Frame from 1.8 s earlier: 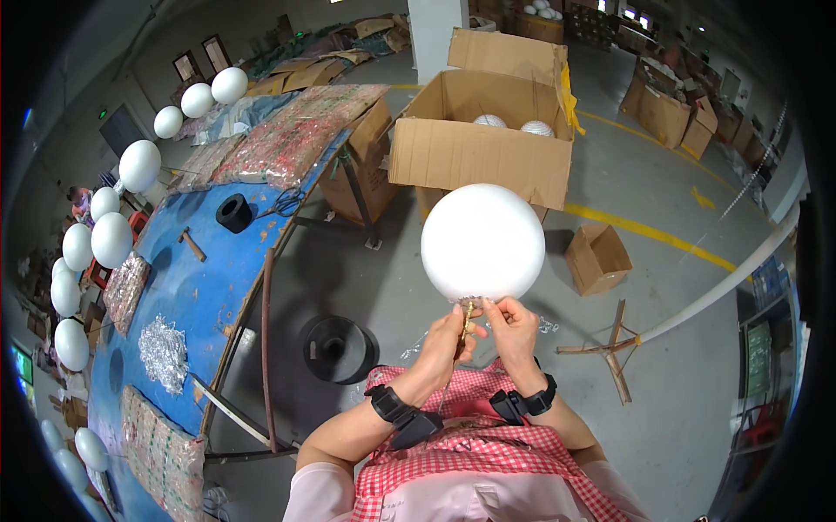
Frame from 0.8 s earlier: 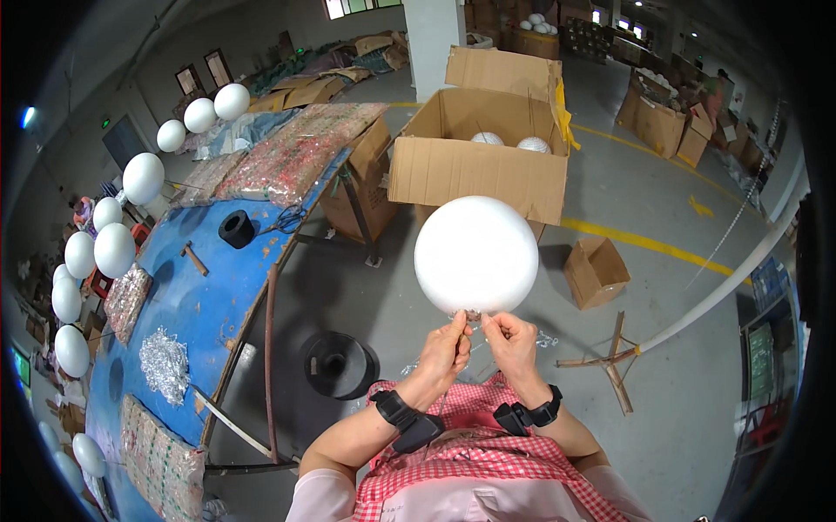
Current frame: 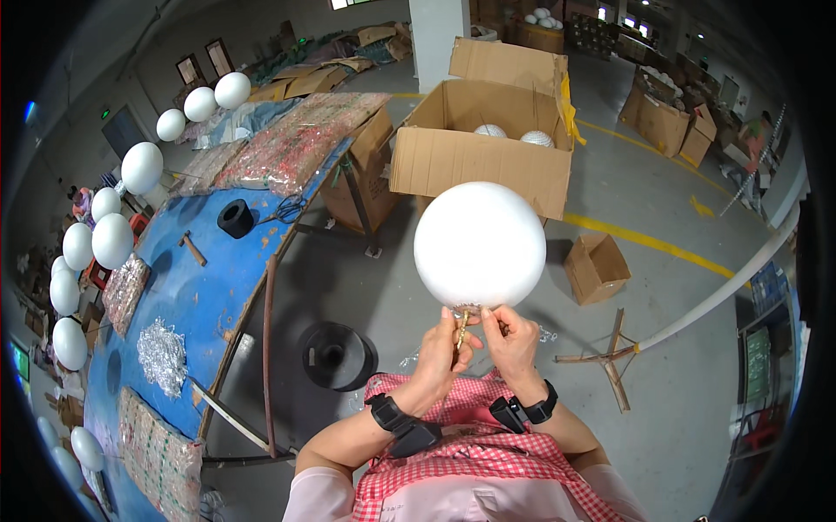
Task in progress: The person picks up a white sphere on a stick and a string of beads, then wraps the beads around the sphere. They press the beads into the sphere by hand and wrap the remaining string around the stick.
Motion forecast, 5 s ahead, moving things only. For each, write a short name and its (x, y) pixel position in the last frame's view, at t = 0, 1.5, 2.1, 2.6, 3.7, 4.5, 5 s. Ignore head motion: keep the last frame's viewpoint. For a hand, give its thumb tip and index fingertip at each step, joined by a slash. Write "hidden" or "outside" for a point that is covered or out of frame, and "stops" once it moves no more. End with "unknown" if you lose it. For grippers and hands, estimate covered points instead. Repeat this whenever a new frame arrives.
white foam sphere on a stick: (479, 245) (467, 227) (470, 240) (473, 244) (489, 247) stops
left hand: (445, 310)/(476, 324) (446, 284)/(453, 311) (444, 294)/(452, 322) (457, 304)/(456, 332) (448, 305)/(463, 337) (456, 309)/(465, 343) (466, 315)/(466, 333)
right hand: (486, 311)/(491, 325) (515, 315)/(504, 321) (503, 328)/(504, 335) (509, 322)/(507, 332) (490, 325)/(490, 335) (497, 328)/(497, 332) (493, 331)/(496, 341)

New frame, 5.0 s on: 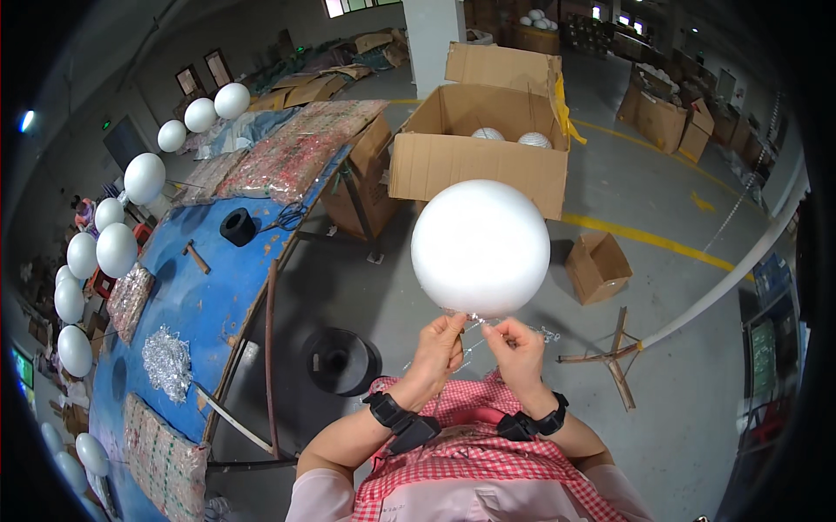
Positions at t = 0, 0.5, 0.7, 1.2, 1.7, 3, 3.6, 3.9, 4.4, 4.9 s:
white foam sphere on a stick: (481, 248) (479, 247) (468, 243) (464, 249) (459, 252) (458, 257) (463, 261) (463, 263) stops
string of silver beads: (478, 320) (470, 318) (465, 317) (469, 316) (468, 318) (470, 325) (464, 325) stops
left hand: (461, 313)/(462, 331) (450, 308)/(459, 332) (448, 305)/(453, 328) (437, 305)/(452, 333) (427, 307)/(451, 335) (429, 312)/(451, 339) (433, 316)/(454, 341) (433, 315)/(460, 339) (436, 319)/(462, 341) (434, 323)/(462, 343)
right hand: (487, 328)/(491, 338) (475, 322)/(482, 333) (471, 321)/(477, 330) (480, 322)/(483, 327) (477, 329)/(478, 335) (483, 326)/(484, 318) (474, 331)/(480, 332) stops

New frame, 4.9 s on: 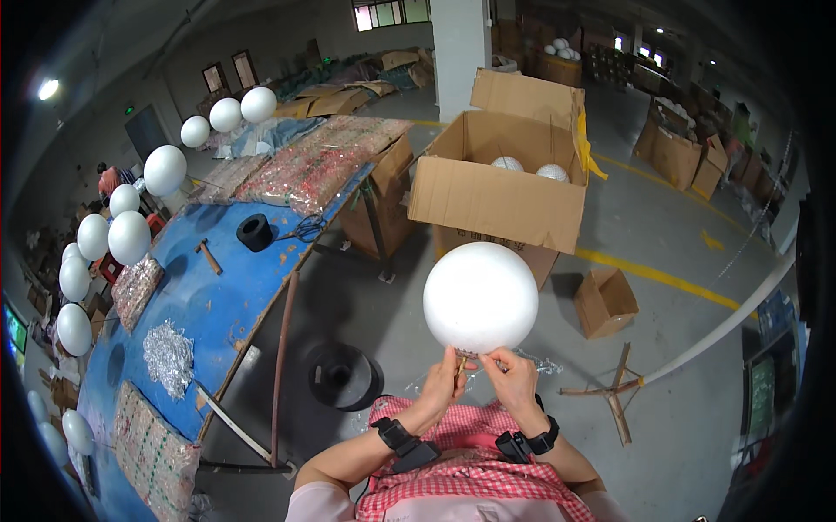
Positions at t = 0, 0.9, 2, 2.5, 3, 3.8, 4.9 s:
white foam sphere on a stick: (481, 299) (454, 288) (457, 286) (458, 288) (457, 285) (462, 283) (471, 288)
left hand: (449, 349)/(474, 370) (432, 340)/(450, 364) (445, 345)/(453, 370) (442, 344)/(460, 367) (442, 343)/(460, 364) (447, 345)/(460, 366) (456, 346)/(468, 365)
right hand: (485, 358)/(490, 362) (486, 356)/(491, 361) (482, 366)/(480, 368) (483, 364)/(485, 360) (477, 372)/(483, 367) (473, 373)/(469, 379) (476, 353)/(486, 360)

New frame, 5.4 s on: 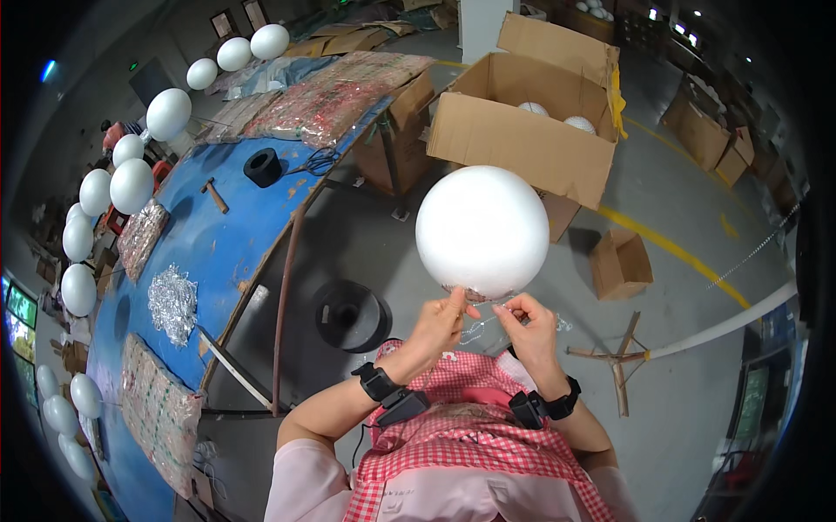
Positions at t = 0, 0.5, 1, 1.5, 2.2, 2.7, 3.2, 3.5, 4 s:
string of silver beads: (486, 303) (488, 299) (491, 320) (501, 310) (499, 309) (497, 306) (494, 298) (486, 293) (496, 299)
left hand: (460, 287)/(475, 317) (467, 293)/(477, 320) (468, 295)/(480, 326) (467, 300)/(475, 332) (466, 300)/(473, 332) (460, 294)/(482, 331) (462, 291)/(485, 321) (467, 289)/(470, 311) (454, 274)/(450, 302)
right hand: (497, 308)/(507, 312) (497, 305)/(505, 316) (500, 330)/(505, 340) (517, 317)/(521, 329) (515, 318)/(517, 327) (509, 309)/(513, 318) (506, 299)/(514, 308) (498, 300)/(506, 307) (514, 320)/(513, 327)

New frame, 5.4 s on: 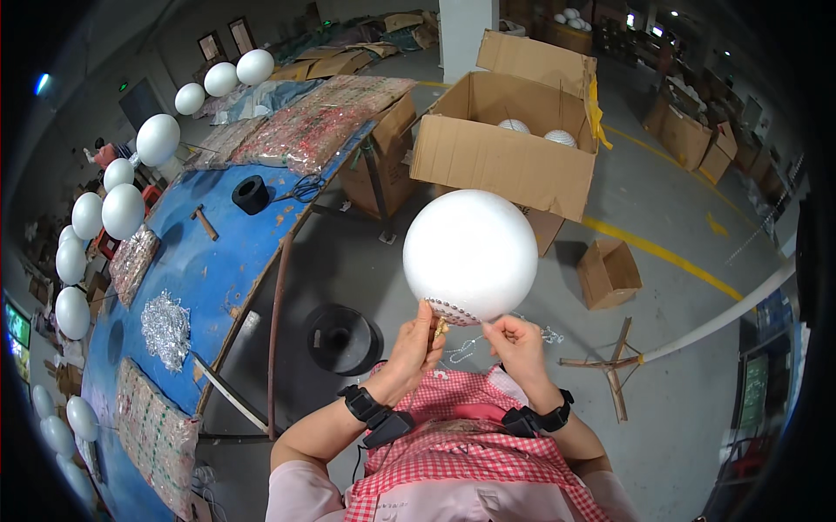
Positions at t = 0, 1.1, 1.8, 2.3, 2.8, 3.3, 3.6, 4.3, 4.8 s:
white foam sphere on a stick: (470, 256) (454, 244) (452, 245) (456, 247) (437, 237) (438, 245) (441, 250) (451, 259) (462, 259)
left hand: (421, 301)/(442, 333) (436, 297)/(437, 324) (415, 294)/(432, 327) (420, 296)/(441, 319) (404, 291)/(427, 312) (422, 297)/(426, 319) (416, 297)/(429, 320) (415, 303)/(435, 333) (417, 306)/(442, 334)
right hand: (485, 327)/(488, 341) (488, 332)/(491, 333) (490, 326)/(488, 333) (492, 336)/(484, 345) (481, 352)/(477, 348) (482, 351)/(481, 346) (489, 343)/(491, 333) (495, 331)/(495, 322) (489, 336)/(493, 335)

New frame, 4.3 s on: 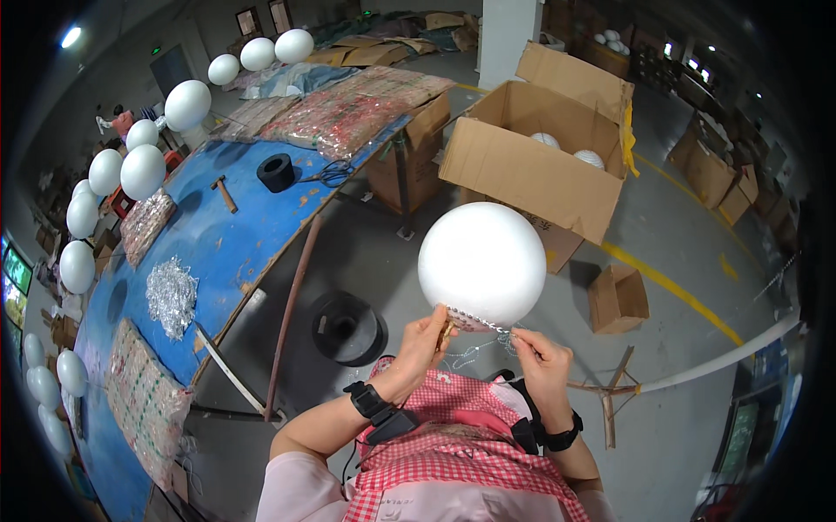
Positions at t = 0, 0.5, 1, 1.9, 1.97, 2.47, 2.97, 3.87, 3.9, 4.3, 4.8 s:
white foam sphere on a stick: (482, 265) (493, 267) (486, 265) (491, 263) (490, 263) (494, 265) (501, 262) (485, 262) (485, 261) (487, 264) (498, 267)
left hand: (440, 305)/(455, 336) (442, 307)/(463, 339) (457, 313)/(458, 340) (456, 314)/(464, 343) (457, 314)/(464, 342) (461, 319)/(465, 343) (467, 316)/(469, 344) (453, 309)/(460, 339) stops
right hand: (516, 343)/(518, 333) (508, 347)/(512, 346) (515, 346)/(508, 354) (497, 357)/(503, 349) (494, 360)/(502, 351) (500, 344)/(506, 353) (497, 336)/(501, 349) (509, 343)/(515, 337) (508, 346)/(513, 340) (512, 345)/(504, 349) (506, 343)/(509, 343)

